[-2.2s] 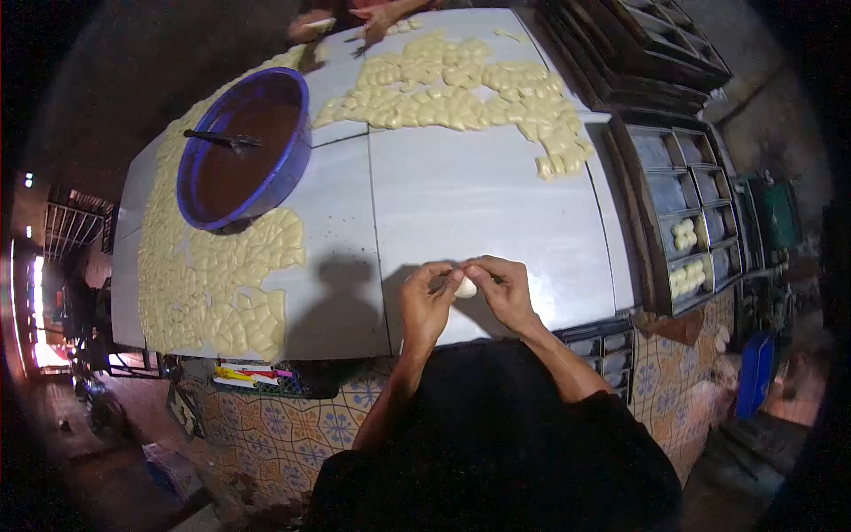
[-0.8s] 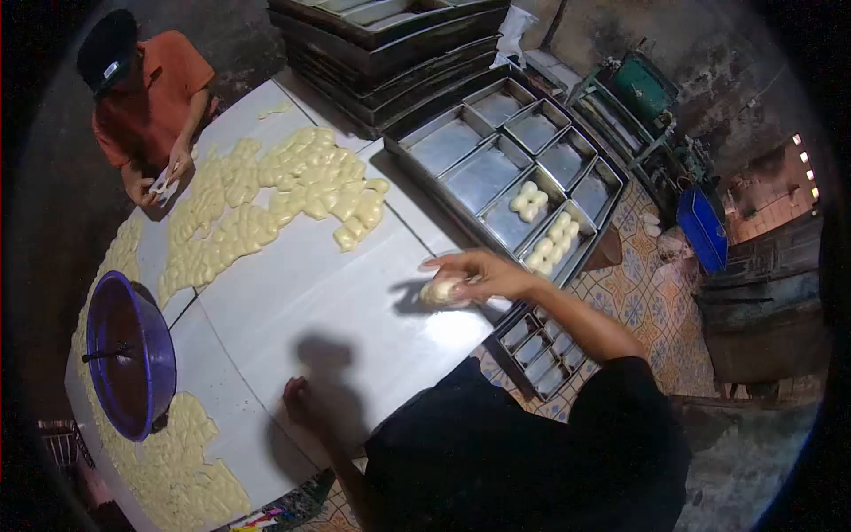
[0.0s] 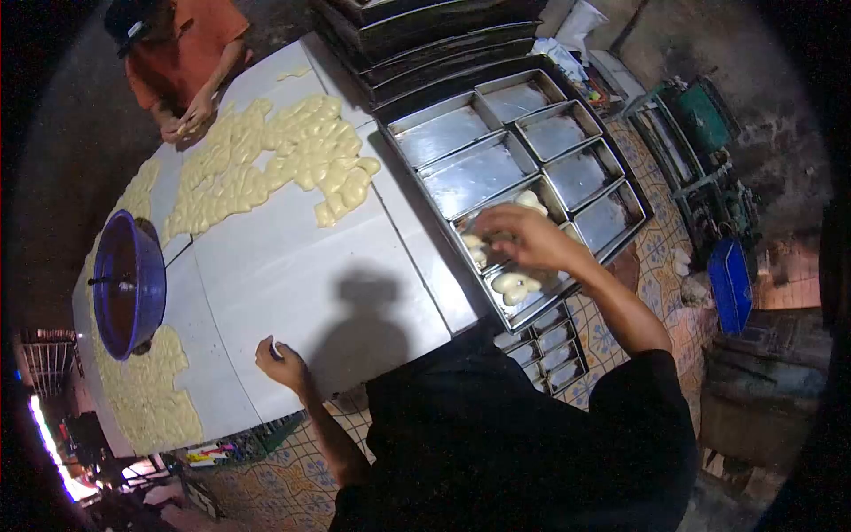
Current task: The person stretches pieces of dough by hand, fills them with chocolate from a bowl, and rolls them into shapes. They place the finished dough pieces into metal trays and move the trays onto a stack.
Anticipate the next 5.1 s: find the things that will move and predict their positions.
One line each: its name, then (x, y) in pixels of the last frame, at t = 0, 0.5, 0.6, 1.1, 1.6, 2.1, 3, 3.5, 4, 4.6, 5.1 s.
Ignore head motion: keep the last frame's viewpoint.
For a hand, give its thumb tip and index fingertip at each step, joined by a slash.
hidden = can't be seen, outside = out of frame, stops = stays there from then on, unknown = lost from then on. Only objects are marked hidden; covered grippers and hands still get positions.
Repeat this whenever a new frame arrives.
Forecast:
small round dough scrap: hidden (347, 174) (343, 176) (368, 246) (278, 357) (235, 337) hidden hidden (273, 347) stops
stretched dough piece: hidden hidden hidden hidden hidden hidden (311, 206) (322, 179) (279, 168) (270, 263) (211, 347)
left hand: (278, 346)/(270, 339) (278, 347)/(273, 341) (276, 349)/(271, 342) (268, 329)/(268, 321) (264, 357)/(298, 313) (244, 336)/(256, 335) (224, 369)/(220, 360) (285, 347)/(265, 327) (276, 293)/(265, 278) (250, 253)/(261, 254) (186, 338)/(196, 337)
right hand: (499, 246)/(480, 229) (361, 216)/(350, 202) (351, 179)/(348, 165) (372, 244)/(370, 236) (302, 370)/(296, 316) (323, 213)/(311, 193) (330, 323)/(318, 298) (320, 170)/(331, 162) (293, 122)/(302, 123) (367, 207)/(367, 198) (296, 274)/(259, 243)

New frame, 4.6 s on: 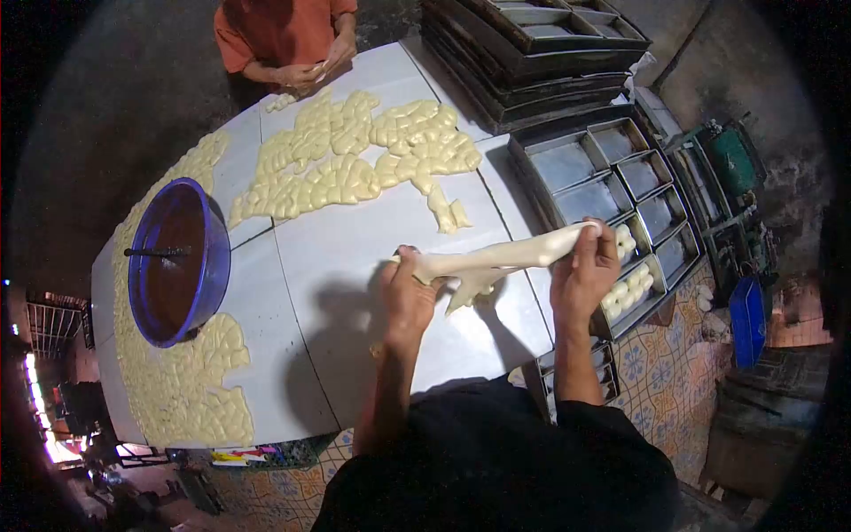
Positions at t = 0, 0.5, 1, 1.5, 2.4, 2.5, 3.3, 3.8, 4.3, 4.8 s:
stretched dough piece: (485, 261) (322, 345) (311, 373) (352, 302) (352, 354) (358, 371) (338, 382) (344, 391) (381, 372) (317, 397)
small dough piece: hidden (540, 279) (393, 260) stops
small dough piece: hidden hidden (283, 388) (313, 387) (319, 376) stops
small dough piece: hidden hidden hidden hidden hidden hidden (385, 360) (395, 322) stops
elongated dough scrap: hidden hidden hidden hidden hidden hidden hidden hidden (404, 345) (349, 299)
left hand: (405, 248)/(416, 251) (278, 333)/(290, 333) (275, 387)/(270, 381) (326, 393)/(311, 387) (360, 369)/(356, 355) (355, 382)/(364, 368) (333, 374)/(340, 368) (352, 393)/(320, 366) (383, 389)/(382, 372) (306, 387)/(298, 360)
right hand: (592, 227)/(585, 218) (575, 273)/(537, 240) (330, 333)/(329, 320) (350, 274)/(352, 270) (355, 342)/(343, 325) (367, 319)/(362, 296) (371, 379)/(370, 369) (414, 303)/(413, 265) (381, 358)/(375, 355) (357, 301)/(356, 280)

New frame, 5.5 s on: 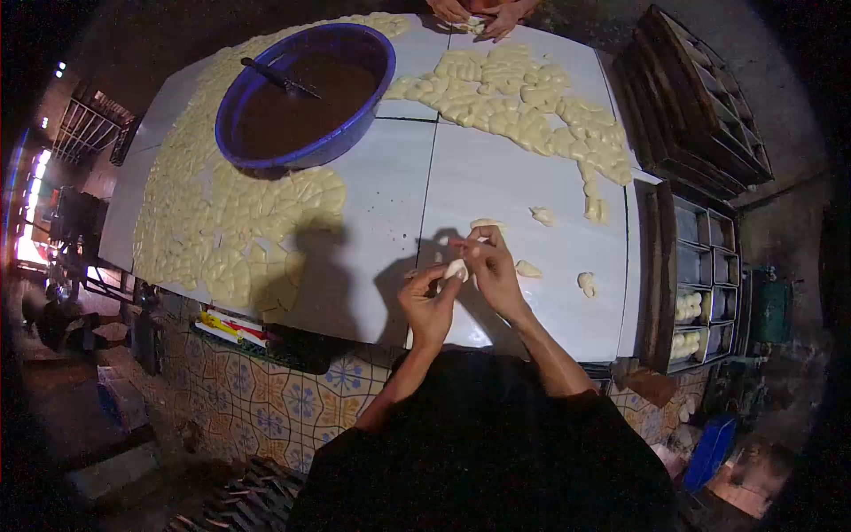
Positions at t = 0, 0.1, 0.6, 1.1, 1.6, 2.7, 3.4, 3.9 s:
stretched dough piece: (456, 270) (450, 273) (324, 101) (421, 191) (483, 292) (505, 318) stops
small dough piece: (528, 269) (528, 269) (528, 269) (528, 269) (528, 269) (523, 268) (516, 297) (325, 107)
left hand: (457, 276)/(455, 267) (453, 277)/(451, 268) (315, 73)/(326, 99) (363, 143)/(418, 160) (484, 300)/(488, 287) (456, 304)/(454, 298) (496, 290)/(506, 282) (320, 78)/(319, 93)
right hand: (467, 250)/(454, 244) (447, 267)/(435, 253) (469, 218)/(479, 179) (458, 203)/(427, 207) (497, 300)/(496, 287) (522, 285)/(513, 267) (502, 298)/(489, 278) (494, 296)/(488, 285)

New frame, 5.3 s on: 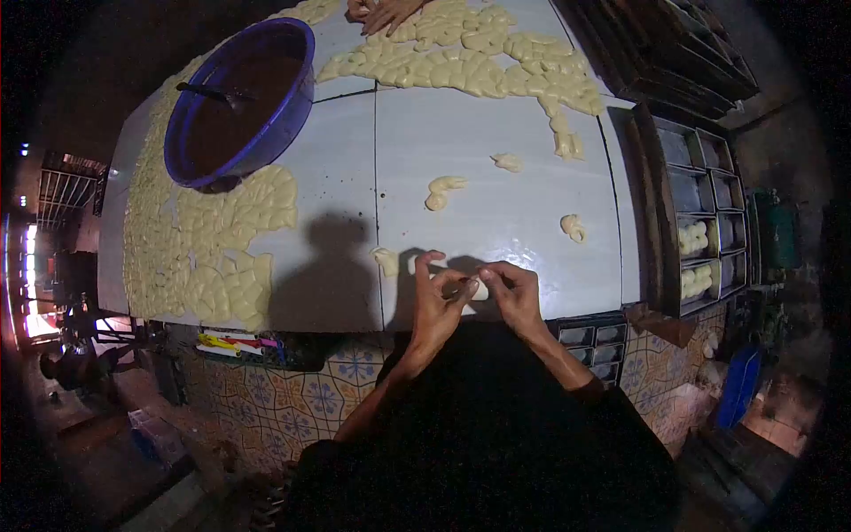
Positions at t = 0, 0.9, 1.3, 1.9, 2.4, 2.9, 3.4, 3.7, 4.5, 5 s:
curled dough piece: (573, 227) (573, 227) (573, 227) (573, 227) (573, 227) (573, 227) (573, 227) (573, 227) (441, 243) (452, 256)
small dough piece: (386, 261) (385, 262) (418, 255) (258, 90) (392, 168) (476, 239) (509, 301) (512, 273) (518, 269) (523, 267)
small dough piece: (477, 287) (483, 265) stops
left hand: (475, 285)/(436, 247) (346, 289)/(345, 279) (414, 256)/(414, 249) (239, 75)/(260, 89) (309, 137)/(340, 134) (468, 248)/(468, 237) (508, 304)/(509, 262) (464, 274)/(465, 259) (449, 240)/(439, 210) (460, 252)/(457, 244)
right hand: (479, 280)/(476, 271) (382, 275)/(375, 263) (422, 244)/(414, 223) (422, 205)/(425, 150) (428, 186)/(415, 177) (482, 239)/(481, 220) (514, 284)/(506, 263) (515, 290)/(513, 243) (495, 235)/(503, 192) (456, 219)/(444, 204)

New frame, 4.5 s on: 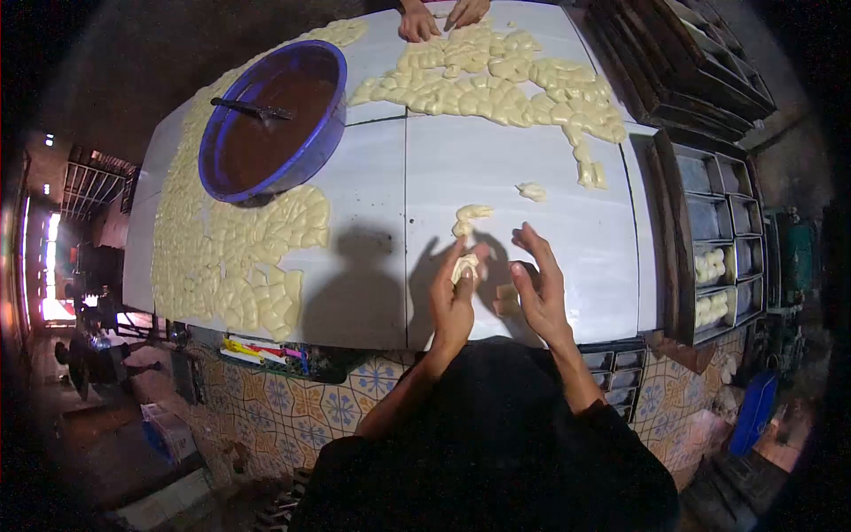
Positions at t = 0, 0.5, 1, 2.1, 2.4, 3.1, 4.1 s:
curled dough piece: (465, 269) (475, 281) (342, 123) (485, 269) (499, 290) (522, 291) (645, 272)
stretched dough piece: (507, 306) (507, 306) (507, 306) hidden hidden (510, 306) (675, 271)
small dough piece: (537, 298) (541, 296) hidden hidden hidden (535, 304) (707, 275)
small dough piece: (505, 291) (505, 291) (505, 291) hidden hidden (513, 292) (672, 262)
left hand: (473, 269)/(464, 240) (483, 280)/(480, 272) (293, 108)/(339, 107) (484, 276)/(481, 262) (498, 286)/(487, 268) (508, 319)/(519, 268) (453, 285)/(450, 275)
right hand: (515, 266)/(524, 225) (479, 252)/(468, 236) (478, 222)/(484, 170) (504, 256)/(499, 244) (511, 283)/(505, 280) (538, 309)/(527, 274) (680, 290)/(678, 222)

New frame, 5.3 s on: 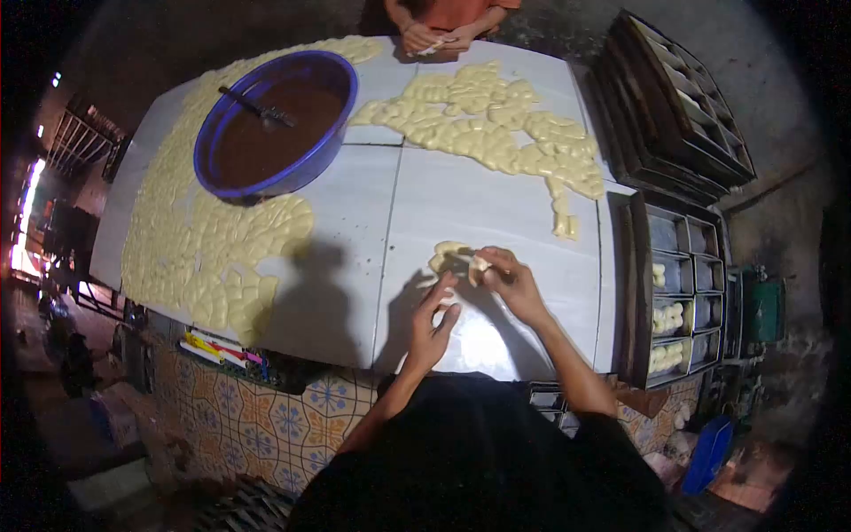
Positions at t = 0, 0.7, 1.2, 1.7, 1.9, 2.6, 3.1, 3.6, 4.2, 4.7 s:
small dough piece: (477, 269) (376, 208) (400, 252) (420, 287) (455, 308) (481, 316) (481, 316) hidden hidden hidden
small dough piece: hidden hidden hidden (573, 228) (573, 228) (573, 228) (541, 299) (462, 314) (285, 123) (408, 236)
left hand: (457, 304)/(453, 278) (269, 220)/(349, 188) (295, 120)/(304, 147) (420, 299)/(420, 281) (445, 313)/(450, 311) (433, 308)/(430, 299) (453, 310)/(452, 303) (452, 317)/(450, 305) (286, 104)/(290, 124) (357, 190)/(406, 213)
right hand: (480, 278)/(479, 252) (400, 287)/(402, 227) (401, 237)/(410, 215) (431, 309)/(426, 285) (454, 317)/(451, 298) (506, 304)/(511, 263) (532, 312)/(535, 293) (466, 296)/(452, 289) (463, 265)/(449, 232) (428, 244)/(413, 242)

